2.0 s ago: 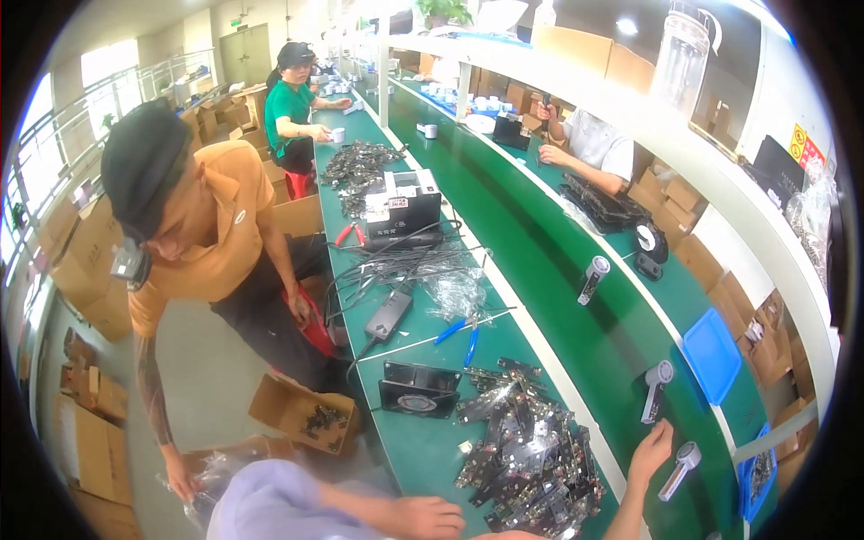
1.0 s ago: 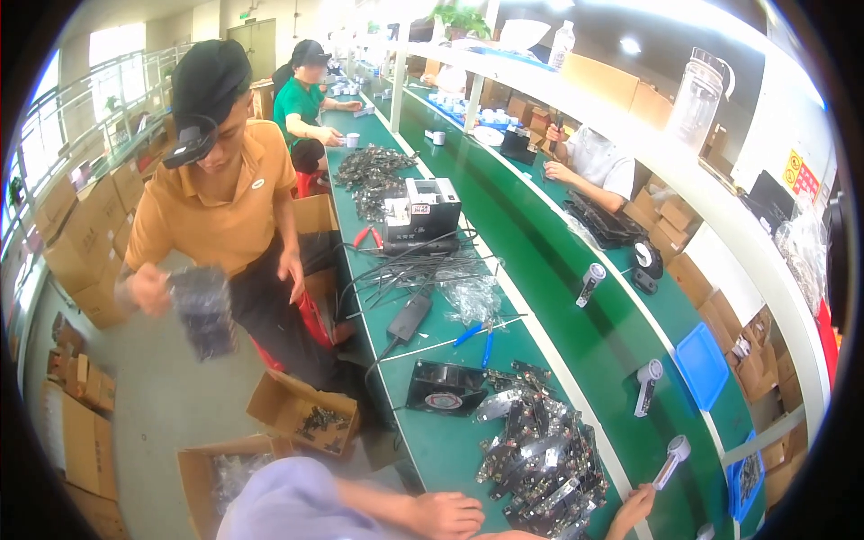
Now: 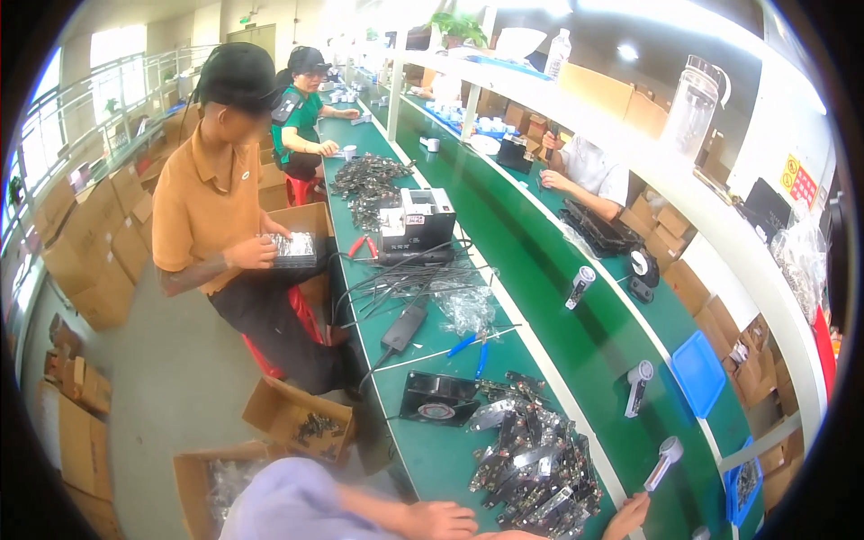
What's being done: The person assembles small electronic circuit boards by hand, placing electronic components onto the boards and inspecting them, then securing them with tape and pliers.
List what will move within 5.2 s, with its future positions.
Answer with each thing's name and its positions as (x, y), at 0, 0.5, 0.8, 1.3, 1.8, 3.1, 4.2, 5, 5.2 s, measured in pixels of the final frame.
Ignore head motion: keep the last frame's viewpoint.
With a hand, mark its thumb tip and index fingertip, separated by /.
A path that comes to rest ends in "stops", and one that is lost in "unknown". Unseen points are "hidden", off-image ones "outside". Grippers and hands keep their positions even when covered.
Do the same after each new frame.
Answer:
lavender handheld fan with orange battery: (664, 462) (664, 462) (664, 462) (664, 462) (664, 462) (552, 532) (562, 535) stops
left hand: outside/(462, 534) outside outside outside/(464, 538) (448, 536)/(454, 535) outside/(486, 524) outside outside outside
right hand: (643, 493)/(636, 494) (642, 496)/(633, 498) (642, 496)/(633, 498) (645, 494)/(631, 499) (641, 483)/(643, 486) outside outside outside outside

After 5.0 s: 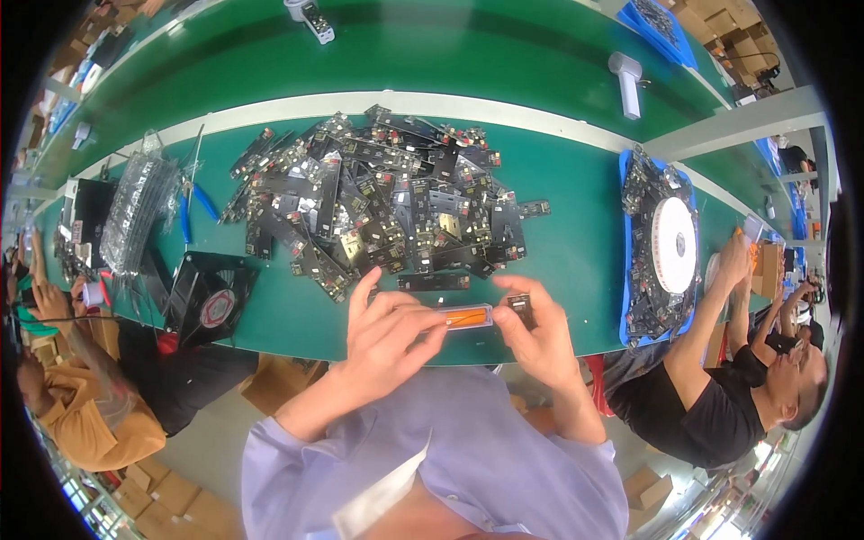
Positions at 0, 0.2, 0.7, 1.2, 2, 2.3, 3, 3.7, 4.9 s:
narrow black circuit board: (518, 308) (506, 320) (487, 331) (478, 319) (461, 322) (461, 322) (457, 320) hidden (462, 323)
right hand: (489, 313)/(500, 287) (482, 331)/(488, 296) (474, 343)/(483, 276) (470, 323)/(475, 303) (456, 327)/(459, 310) (455, 328)/(457, 311) (453, 326)/(456, 307) stops

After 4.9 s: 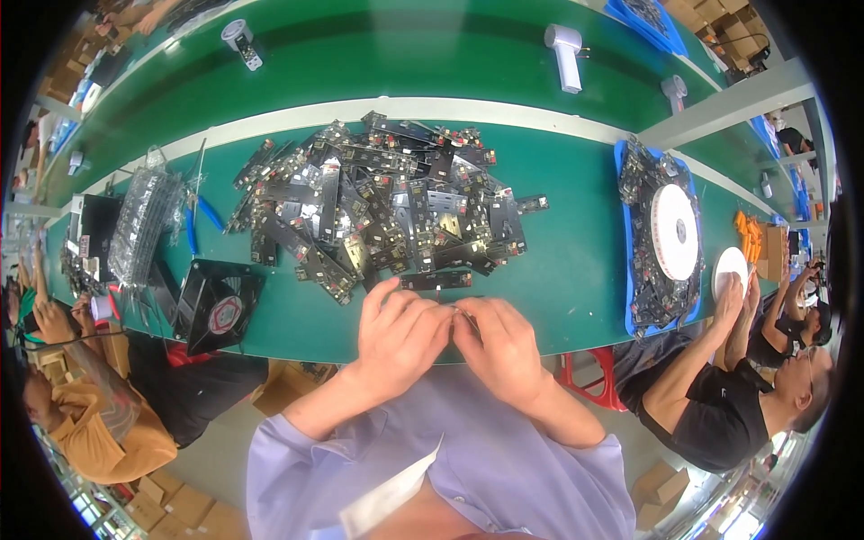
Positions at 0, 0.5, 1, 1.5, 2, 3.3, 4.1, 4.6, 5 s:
lavender handheld fan with orange battery: (450, 308) (447, 309) (429, 321) (446, 314) (445, 309) (451, 322) (439, 322) (435, 326) (387, 164)
narrow black circuit board: (466, 320) (461, 320) (474, 323) (469, 323) (461, 316) (461, 309) (452, 317) (444, 264) (431, 175)
left hand: (441, 320)/(447, 310) (443, 321)/(446, 312) (437, 317)/(438, 304) (438, 312)/(438, 308) (439, 313)/(438, 308) (432, 323)/(434, 317) (414, 338)/(424, 323) (432, 334)/(435, 311) (417, 347)/(413, 328)
right hand: (460, 318)/(462, 304) (459, 319)/(458, 305) (462, 314)/(464, 299) (454, 317)/(457, 297) (456, 314)/(455, 296) (469, 330)/(467, 308) (459, 338)/(458, 323) (456, 337)/(445, 323) (482, 191)/(478, 169)

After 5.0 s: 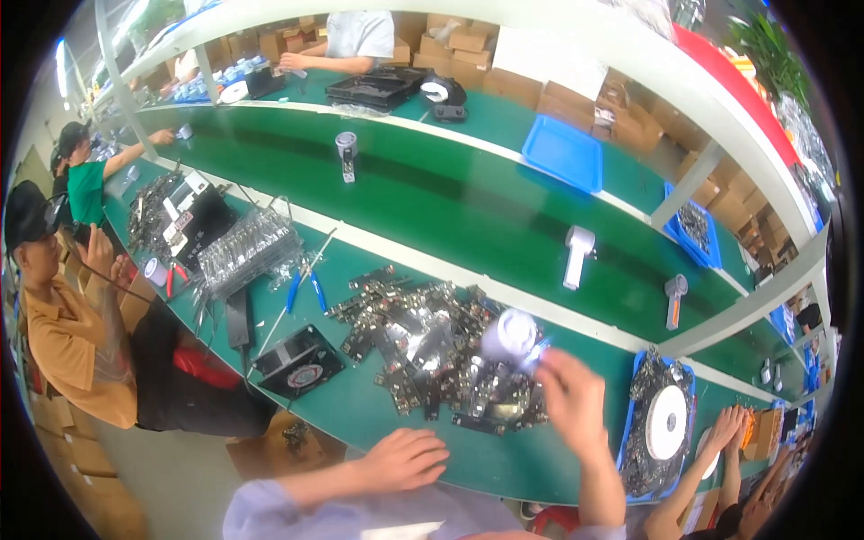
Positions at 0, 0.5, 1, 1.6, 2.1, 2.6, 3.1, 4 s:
lavender handheld fan with orange battery: (517, 343) (500, 180) (482, 191) stops
lavender handheld fan with orange battery: (576, 254) (576, 254) (575, 243) (578, 270) (477, 449) (451, 460) (455, 452) (475, 449)
narrow black circuit board: (535, 356) (506, 192) (489, 207) stops
left hand: (440, 469)/(445, 453) (439, 464)/(440, 450) (451, 451)/(449, 442) (452, 446)/(453, 438) (459, 471)/(463, 433) (437, 472)/(439, 456) (453, 476)/(461, 474) (460, 454)/(466, 450)
right hand: (539, 372)/(542, 357) (506, 203)/(511, 198) (572, 250)/(591, 239) (582, 293)/(582, 285) (489, 470)/(489, 454) (469, 475)/(471, 458) (473, 469)/(467, 458) (520, 432)/(519, 417)

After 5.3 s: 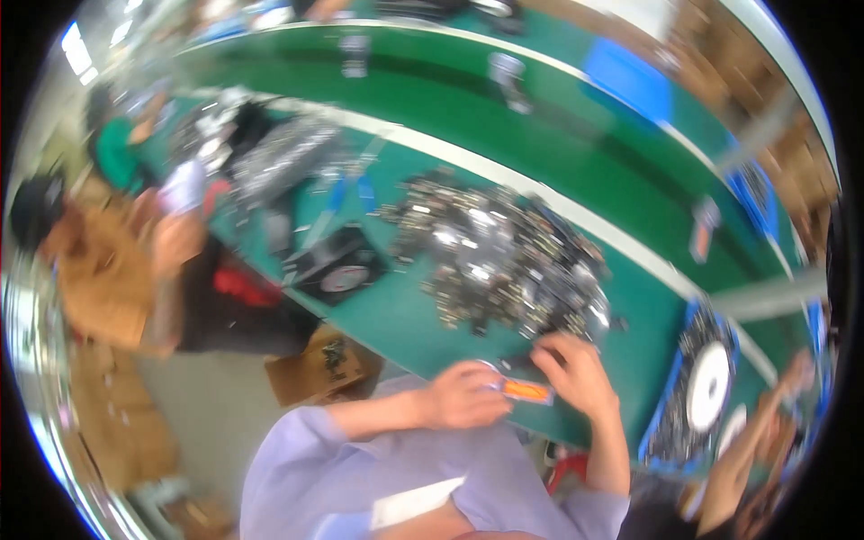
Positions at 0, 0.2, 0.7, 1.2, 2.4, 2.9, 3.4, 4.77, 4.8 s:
lavender handheld fan with orange battery: (510, 386) (515, 388) (499, 384) (499, 384) (499, 384) (499, 384) (551, 387) (606, 385) (606, 385)
lavender handheld fan with orange battery: (182, 189) (182, 189) (182, 189) (365, 183) (387, 274) (447, 298) (455, 333) (523, 377) (523, 377)
narrow black circuit board: (529, 362) (545, 360) (606, 337) (624, 321) stops
narrow black circuit board: hidden hidden (321, 219) hidden (383, 345) (418, 362) (430, 387) (462, 410) (463, 410)
blue-handled cutting pliers: (352, 189) (352, 189) hidden hidden (379, 169) (625, 394) (567, 430) (546, 429) (548, 427)
left hand: (495, 410)/(507, 404) (507, 410)/(516, 400) (456, 389)/(462, 384) (350, 211)/(339, 190) (395, 340)/(398, 299) (439, 349)/(442, 312) (450, 377)/(450, 346) (489, 386)/(499, 389) (490, 384)/(501, 391)
right hand: (532, 363)/(538, 345) (539, 371)/(546, 350) (591, 342)/(599, 330) (627, 333)/(649, 313) (408, 166)/(419, 166) (587, 344)/(582, 330) (565, 405)/(577, 386) (523, 444)/(523, 409) (527, 442)/(529, 406)

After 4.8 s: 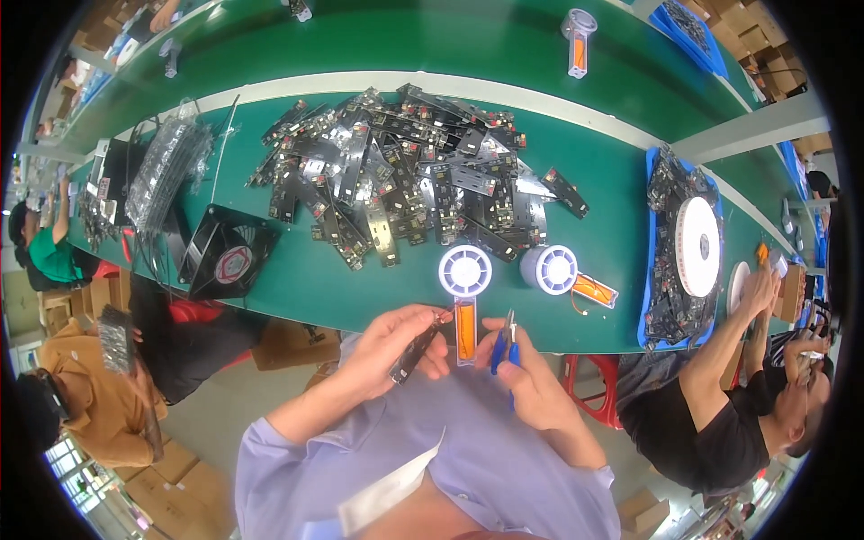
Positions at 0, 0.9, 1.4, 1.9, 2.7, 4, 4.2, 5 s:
narrow black circuit board: (416, 351) (424, 347) (427, 352) (430, 357) (424, 353) (412, 342) (393, 344) (382, 330)
blue-handled cutting pliers: (506, 348) (497, 344) (486, 344) (484, 344) (485, 342) (492, 370) (424, 290) (175, 181)
left hand: (427, 315)/(447, 317) (424, 307)/(454, 321) (426, 306)/(455, 321) (431, 305)/(459, 319) (427, 306)/(454, 321) (399, 298)/(426, 295) (382, 302)/(406, 294) (354, 315)/(350, 307)
right hand: (494, 369)/(486, 324) (493, 360)/(496, 326) (477, 362)/(496, 318) (477, 359)/(494, 321) (476, 362)/(489, 320) (496, 384)/(487, 358) (449, 304)/(434, 272) (263, 168)/(281, 155)

